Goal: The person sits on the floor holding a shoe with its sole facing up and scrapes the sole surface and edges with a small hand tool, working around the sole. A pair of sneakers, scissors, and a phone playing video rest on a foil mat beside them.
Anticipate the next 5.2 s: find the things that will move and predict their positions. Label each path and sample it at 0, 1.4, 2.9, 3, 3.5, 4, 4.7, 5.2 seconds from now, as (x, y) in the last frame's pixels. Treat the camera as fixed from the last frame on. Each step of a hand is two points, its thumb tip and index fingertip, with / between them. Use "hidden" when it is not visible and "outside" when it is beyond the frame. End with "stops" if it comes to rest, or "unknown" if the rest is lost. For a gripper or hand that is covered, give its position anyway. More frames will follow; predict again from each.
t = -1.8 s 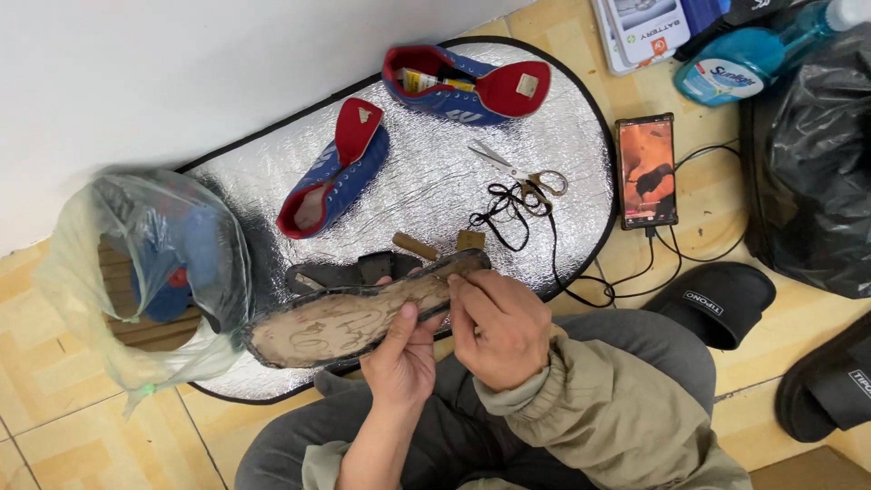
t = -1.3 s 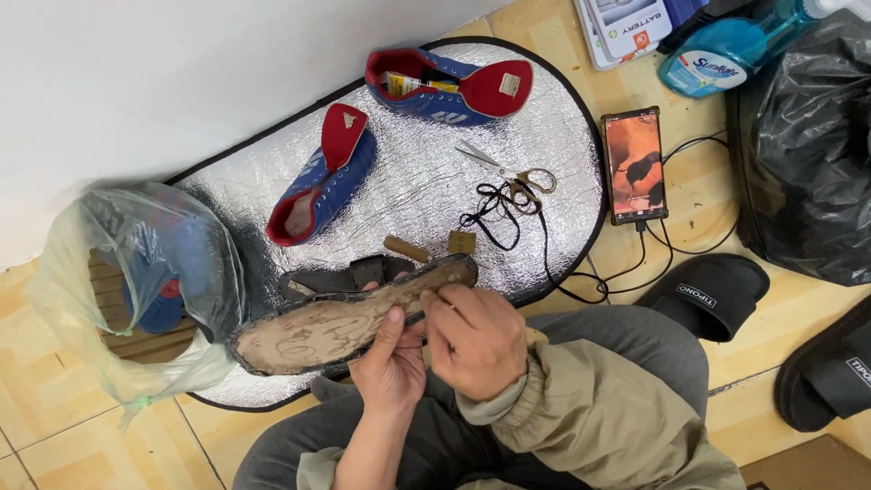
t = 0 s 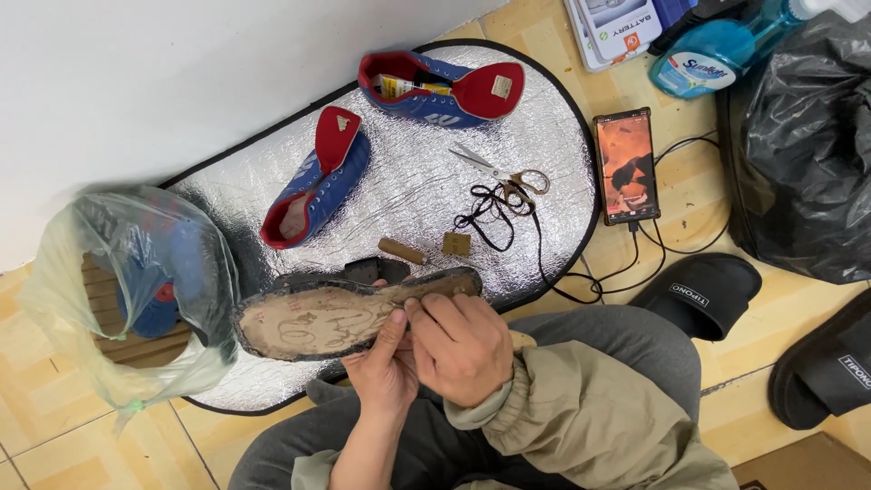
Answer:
small wooden-handled scraping tool: (410, 305) (417, 301) (423, 290) (424, 290) (422, 290) (418, 292) (424, 289) (417, 294)
left hand: (397, 320)/(378, 286) (402, 315)/(385, 290) (405, 317)/(394, 296) (406, 317)/(393, 300) (405, 317)/(390, 300) (403, 314)/(395, 305) stops
right hand: (417, 313)/(412, 298) (422, 309)/(416, 292) (428, 299)/(425, 279) (427, 301)/(425, 280) (428, 301)/(423, 285) (425, 305)/(419, 288) (427, 305)/(424, 281) (424, 309)/(417, 290)

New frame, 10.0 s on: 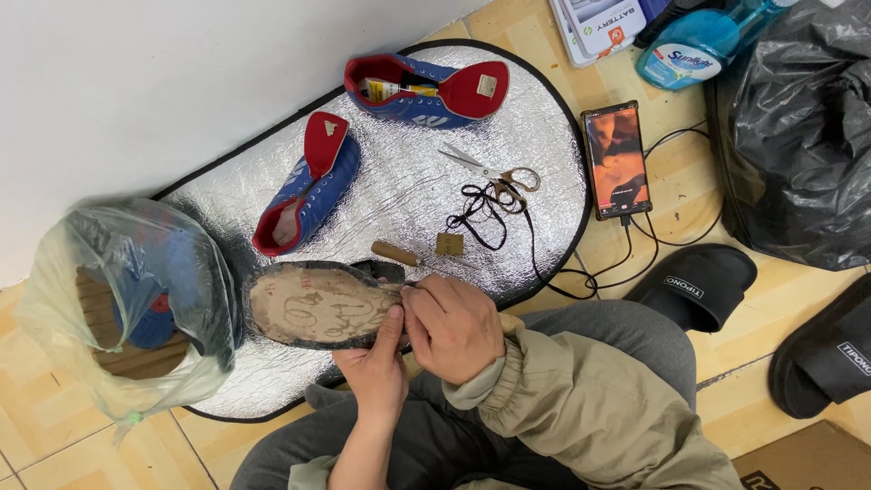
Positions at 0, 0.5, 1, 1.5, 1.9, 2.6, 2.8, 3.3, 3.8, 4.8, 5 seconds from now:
black sandal with worn tan sole: (351, 306) (352, 306) (351, 307) (354, 312) (346, 331) stops
small wooden-handled scraping tool: (404, 289) (405, 287) (404, 288) (410, 298) (395, 324) (385, 335) (382, 326) (389, 328) (386, 335) (385, 327) (385, 334)
left hand: (394, 315)/(383, 303) (394, 315)/(385, 305) (394, 316)/(385, 304) (394, 334)/(381, 320) (385, 353)/(378, 350) (384, 349)/(386, 363) (383, 348)/(385, 358) (393, 354)/(391, 342) (387, 350)/(382, 327) (382, 348)/(379, 335) (383, 352)/(380, 338)
right hand: (406, 303)/(407, 296) (407, 302)/(407, 295) (406, 303)/(407, 295) (414, 304)/(412, 304) (406, 323)/(401, 324) (395, 333)/(392, 339) (394, 326)/(393, 335) (402, 325)/(404, 336) (399, 334)/(401, 338) stops

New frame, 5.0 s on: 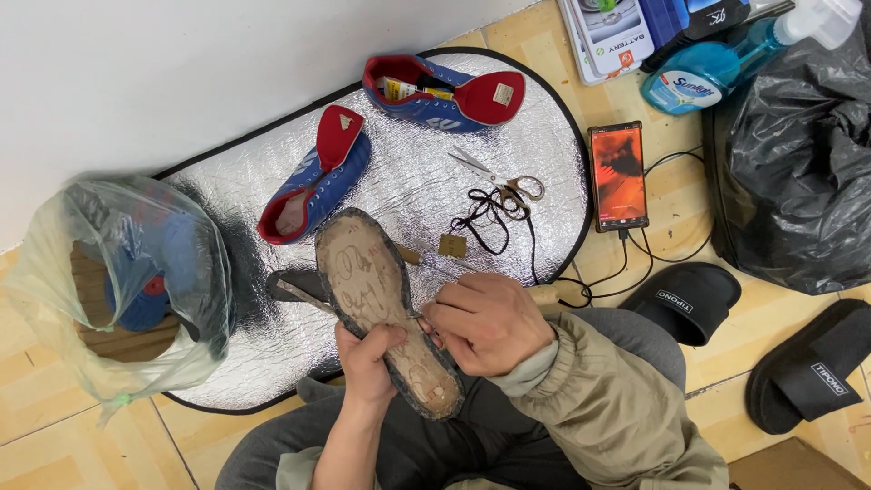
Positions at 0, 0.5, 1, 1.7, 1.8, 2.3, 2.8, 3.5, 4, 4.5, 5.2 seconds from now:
left hand: (410, 334)/(408, 320) (397, 339)/(401, 302) (398, 337)/(398, 309) (399, 336)/(401, 313) (399, 337)/(400, 312) (395, 334)/(396, 296) (352, 306)/(411, 286) (345, 310)/(404, 291) (322, 312)/(413, 315) (335, 312)/(404, 302) (357, 321)/(410, 312)
right hand: (436, 313)/(436, 324) (439, 312)/(426, 305) (436, 320)/(427, 314) (439, 317)/(428, 312) (439, 319)/(427, 311) (444, 315)/(437, 313) (434, 307)/(428, 321) (430, 305)/(432, 322) (433, 309)/(430, 327) (433, 309)/(428, 327) (438, 300)/(438, 321)

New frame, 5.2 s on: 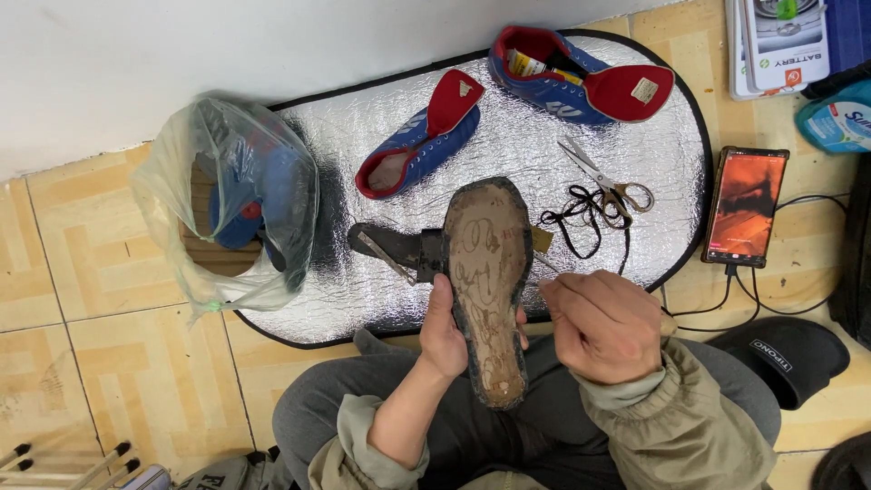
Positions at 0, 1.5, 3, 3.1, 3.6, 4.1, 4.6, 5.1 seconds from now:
small wooden-handled scraping tool: (539, 284) (544, 287) (553, 271) (552, 273) (553, 268) (556, 271) (541, 290) (538, 289)
left hand: (462, 281)/(514, 286) (445, 280)/(515, 292) (432, 273)/(499, 267) (431, 272)/(498, 267) (436, 273)/(500, 264) (441, 276)/(507, 273) (443, 275)/(502, 267) (442, 275)/(496, 264)
right hand: (556, 281)/(549, 302) (563, 279)/(550, 299) (573, 290)/(559, 276) (573, 293)/(558, 279) (576, 286)/(560, 271) (580, 284)/(567, 271) (563, 297)/(555, 285) (563, 298)/(551, 286)

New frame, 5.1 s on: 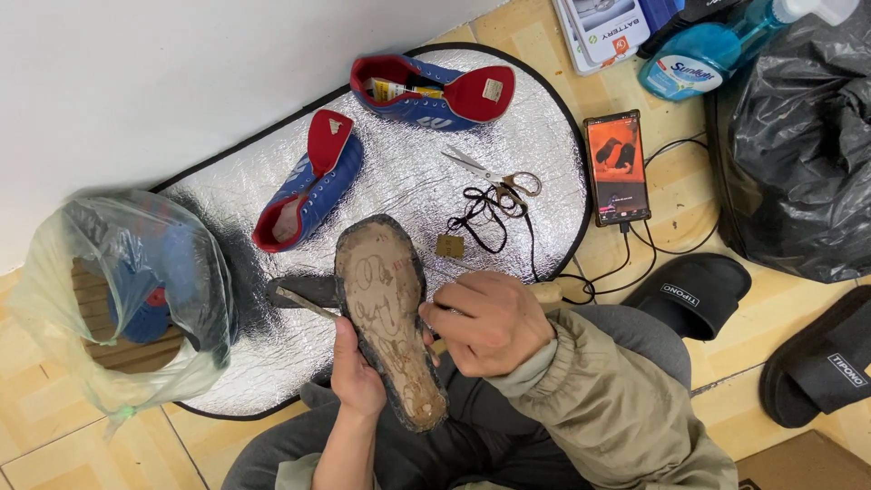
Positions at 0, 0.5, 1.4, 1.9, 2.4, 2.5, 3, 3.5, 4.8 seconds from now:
left hand: (340, 322)/(393, 295) (340, 322)/(397, 298) (341, 322)/(397, 299) (341, 321)/(398, 300) (343, 322)/(399, 300) (343, 321)/(398, 299) (341, 322)/(399, 299) (350, 325)/(414, 303) (351, 324)/(414, 305)

